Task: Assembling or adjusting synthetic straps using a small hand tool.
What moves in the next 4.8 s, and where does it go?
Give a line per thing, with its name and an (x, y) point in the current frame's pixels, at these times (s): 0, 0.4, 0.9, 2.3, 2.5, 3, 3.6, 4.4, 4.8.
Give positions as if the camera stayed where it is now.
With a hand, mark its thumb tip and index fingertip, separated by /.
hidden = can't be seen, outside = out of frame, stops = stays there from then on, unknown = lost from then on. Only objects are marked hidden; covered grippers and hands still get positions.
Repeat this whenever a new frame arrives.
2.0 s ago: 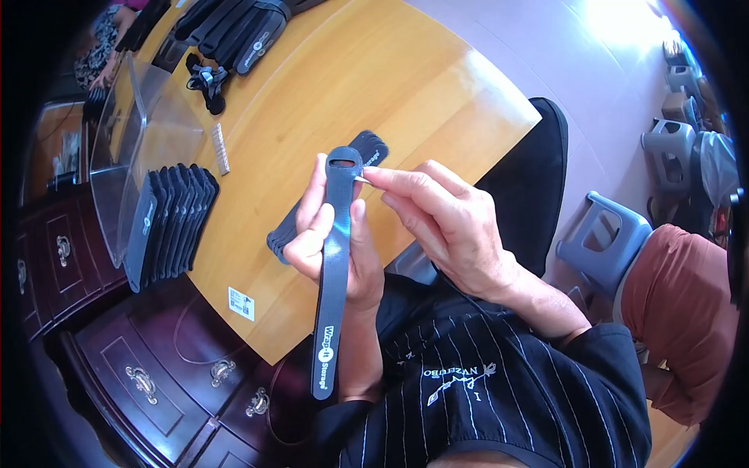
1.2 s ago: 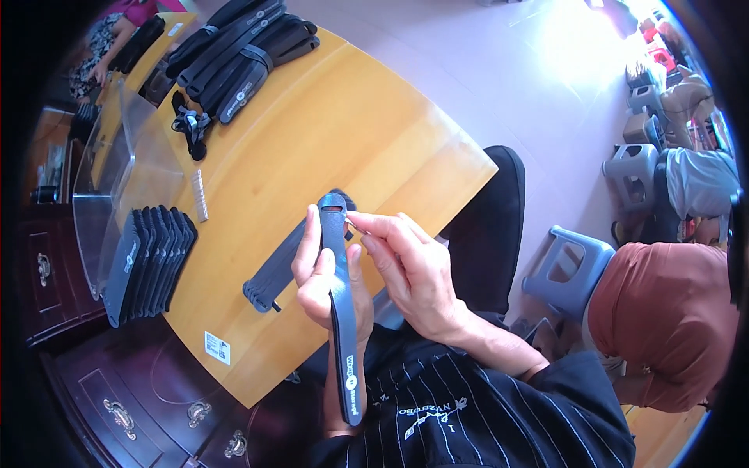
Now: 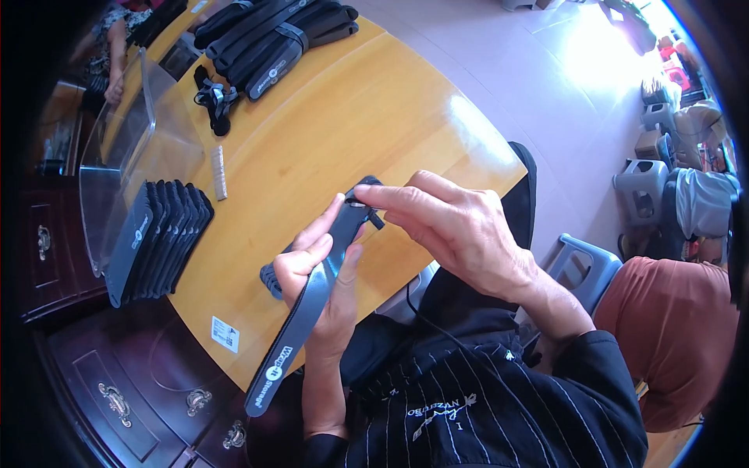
stack of black hook-and-loop straps: (310, 302) (282, 262) (299, 289) (293, 244) (288, 218) (266, 237) (327, 200) (338, 249) (284, 244)
small purple-handled screwdriver: (365, 206) (375, 226) (412, 241) (410, 255) (472, 264) (462, 266) (451, 269) (315, 120) (290, 96)
single black strap with logo: hidden hidden hidden hidden hidden hidden hidden outside (361, 53)
left hand: (358, 242)/(324, 245) (334, 249)/(317, 222) (410, 253)/(381, 228) (385, 280)/(395, 277) (342, 266)/(363, 253) (362, 293)/(380, 289) (394, 290)/(413, 265) (378, 345)/(358, 348) (293, 307)/(315, 273)
right hand: (402, 226)/(381, 194) (409, 239)/(386, 214) (442, 251)/(425, 227) (424, 255)/(408, 233) (454, 281)/(427, 248) outside (437, 309)/(404, 271) (426, 27)/(433, 20) (304, 101)/(310, 93)

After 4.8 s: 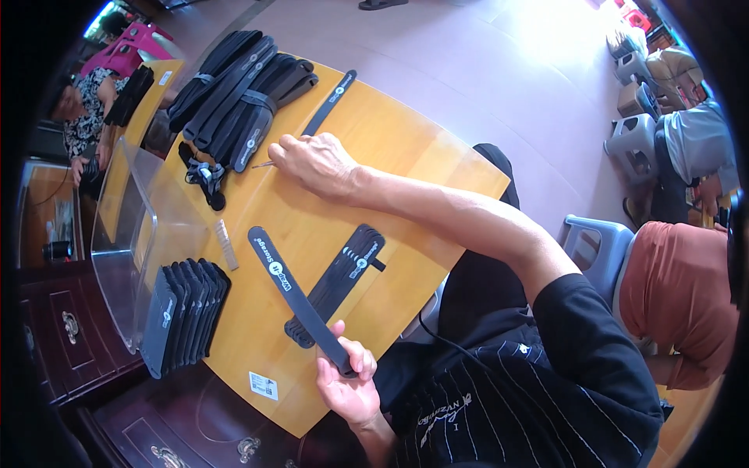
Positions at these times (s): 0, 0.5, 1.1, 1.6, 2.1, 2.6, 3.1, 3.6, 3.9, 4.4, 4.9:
stack of black hook-and-loop straps: (300, 304) (284, 366) (302, 354) (303, 358) (315, 376) (345, 377) (350, 360) (343, 369) (300, 356) (311, 347) (328, 335)
small purple-handled screwdriver: (272, 164) (302, 217) (371, 321) (368, 316) (366, 318) (345, 307) (346, 285) (355, 280) (346, 280) hidden hidden
single black strap with logo: (325, 108) (308, 129) stops
left hand: (319, 357)/(333, 324) (322, 383)/(312, 343) (330, 333)/(307, 312) (333, 333)/(305, 315) (339, 337)/(306, 327) (341, 326)/(315, 328) (346, 308)/(319, 306) (352, 312)/(326, 311) (335, 321)/(317, 310) (361, 329)/(357, 298) (417, 311)/(403, 291)
right hand: (286, 165)/(289, 156) (292, 178)/(304, 153) (385, 328)/(371, 314) (388, 320)/(373, 307) (385, 321)/(371, 308) (367, 319)/(352, 303) (363, 302)/(349, 284) (362, 284)/(350, 265) (384, 283)/(355, 261) (436, 298)/(388, 283) (455, 304)/(411, 291)

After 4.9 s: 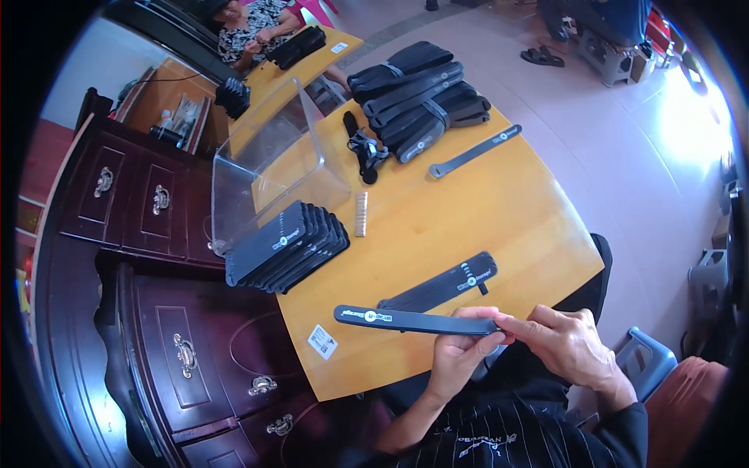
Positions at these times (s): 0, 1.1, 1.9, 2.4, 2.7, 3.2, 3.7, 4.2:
stack of black hook-and-loop straps: (419, 322) (421, 331) (433, 293) (429, 289) (426, 299) (463, 275) (490, 261) (498, 313)
small purple-handled screwdriver: hidden hidden hidden (498, 319) (504, 308) (483, 336) (516, 319) hidden
left hand: (498, 335)/(496, 314) (499, 366)/(506, 362) (465, 331)/(470, 347) (454, 332)/(459, 345) (471, 353)/(469, 360) (448, 344)/(454, 342) (482, 327)/(488, 329) (454, 394)/(456, 386)
right hand: (529, 342)/(506, 314) (526, 371)/(513, 352) (517, 351)/(502, 331) (483, 339)/(490, 323) (482, 338)/(490, 333) (457, 380)/(469, 340) (498, 325)/(501, 311) (640, 105)/(641, 116)

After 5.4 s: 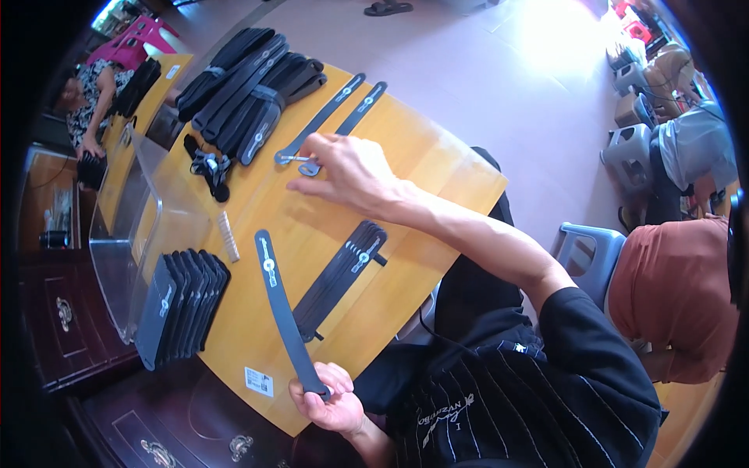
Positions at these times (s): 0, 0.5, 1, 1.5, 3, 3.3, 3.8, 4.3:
stack of black hook-and-loop straps: (287, 322) (286, 274) (325, 333) (272, 357) (299, 376) (315, 379) (341, 372) (360, 366)
small purple-handled screwdriver: (304, 160) (359, 282) (402, 299) (355, 298) (346, 312) (345, 312) (339, 312) (349, 291)
left hand: (299, 402)/(317, 389) (347, 357)/(347, 307) (395, 362)/(369, 303) (298, 340)/(274, 320) (320, 323)/(291, 327) (325, 325)/(299, 334) (332, 320)/(316, 329) (335, 316)/(304, 292)
right hand: (291, 183)/(307, 165) (346, 314)/(350, 307) (391, 342)/(386, 331) (371, 307)/(355, 290) (368, 317)/(347, 303) (364, 319)/(346, 307) (355, 315)/(334, 308) (364, 301)/(351, 284)

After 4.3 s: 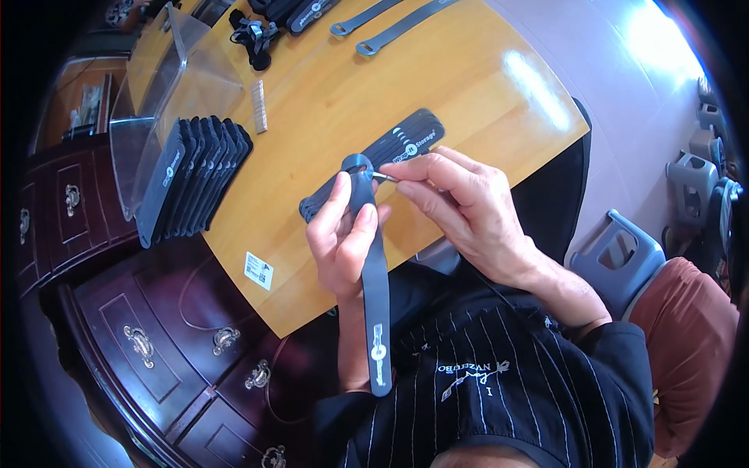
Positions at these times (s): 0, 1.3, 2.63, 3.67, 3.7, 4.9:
stack of black hook-and-loop straps: (374, 275) (291, 215) (393, 190) (329, 215) (329, 216) (341, 261)
small purple-handled screwdriver: (390, 179) (422, 204) (425, 131) (407, 56) (405, 56) (433, 208)
single black strap with logo: hidden hidden (428, 124) (455, 24) (455, 24) (435, 43)
left hand: (363, 209)/(334, 173) (420, 207)/(422, 203) (429, 283)/(439, 288) (364, 292)/(373, 295) (363, 292)/(373, 294) (370, 271)/(379, 211)
right hand: (405, 195)/(393, 172) (470, 225)/(441, 187) (399, 178)/(392, 137) (418, 60)/(424, 50) (416, 62)/(422, 51) (422, 225)/(429, 233)

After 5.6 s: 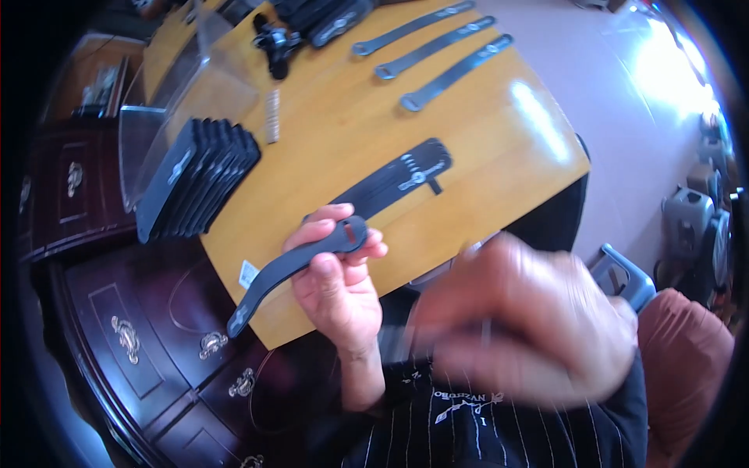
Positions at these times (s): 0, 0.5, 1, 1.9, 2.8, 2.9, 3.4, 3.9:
stack of black hook-and-loop straps: (290, 262) (308, 268) (318, 260) (313, 279) (323, 287) (323, 289) (333, 291) (309, 280)
small purple-handled screwdriver: (421, 343) (399, 245) (390, 242) (384, 244) (398, 245) (398, 247) (406, 245) (415, 245)
left hand: (317, 258)/(323, 214) (343, 257)/(325, 220) (349, 247)/(331, 213) (360, 247)/(337, 222) (374, 249)/(344, 229) (372, 249)/(344, 229) (375, 251)/(347, 232) (357, 247)/(340, 223)
right hand: (447, 347)/(441, 298) (410, 260)/(397, 236) (412, 258)/(392, 228) (421, 262)/(394, 231) (427, 263)/(403, 234) (427, 262)/(402, 233) (428, 259)/(405, 232) (421, 257)/(401, 231)

